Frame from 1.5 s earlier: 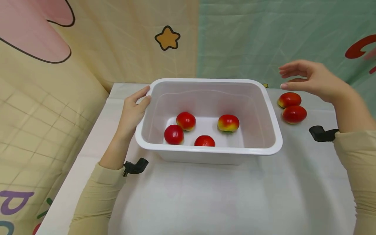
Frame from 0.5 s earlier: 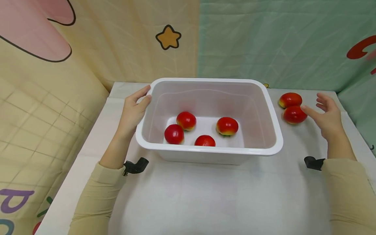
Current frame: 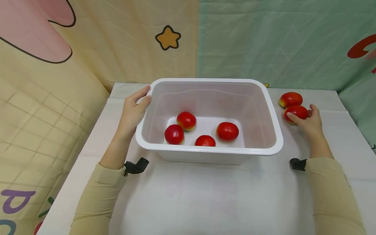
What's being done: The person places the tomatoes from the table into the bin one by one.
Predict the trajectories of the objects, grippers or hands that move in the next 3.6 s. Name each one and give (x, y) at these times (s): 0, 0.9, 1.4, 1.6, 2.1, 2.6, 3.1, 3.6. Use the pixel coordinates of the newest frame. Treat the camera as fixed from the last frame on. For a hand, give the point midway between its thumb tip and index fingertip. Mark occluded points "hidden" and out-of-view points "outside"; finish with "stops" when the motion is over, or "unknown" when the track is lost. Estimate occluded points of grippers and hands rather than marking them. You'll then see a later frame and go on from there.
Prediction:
red tomato: (296, 114) (298, 114) (305, 111) (307, 110) (308, 103) (304, 95) (294, 86) (286, 79)
right hand: (302, 107) (301, 108) (309, 105) (312, 103) (312, 95) (308, 87) (298, 79) (291, 74)

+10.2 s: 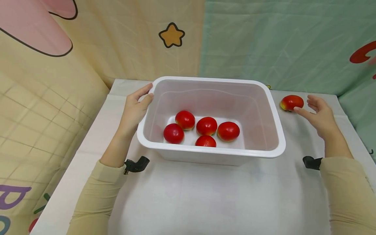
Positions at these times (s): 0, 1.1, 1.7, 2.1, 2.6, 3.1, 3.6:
red tomato: (291, 103) (291, 103) (292, 103) (292, 102) (290, 96) (290, 89) (288, 79)
right hand: (303, 99) (299, 102) (294, 99) (294, 98) (293, 92) (293, 84) (291, 75)

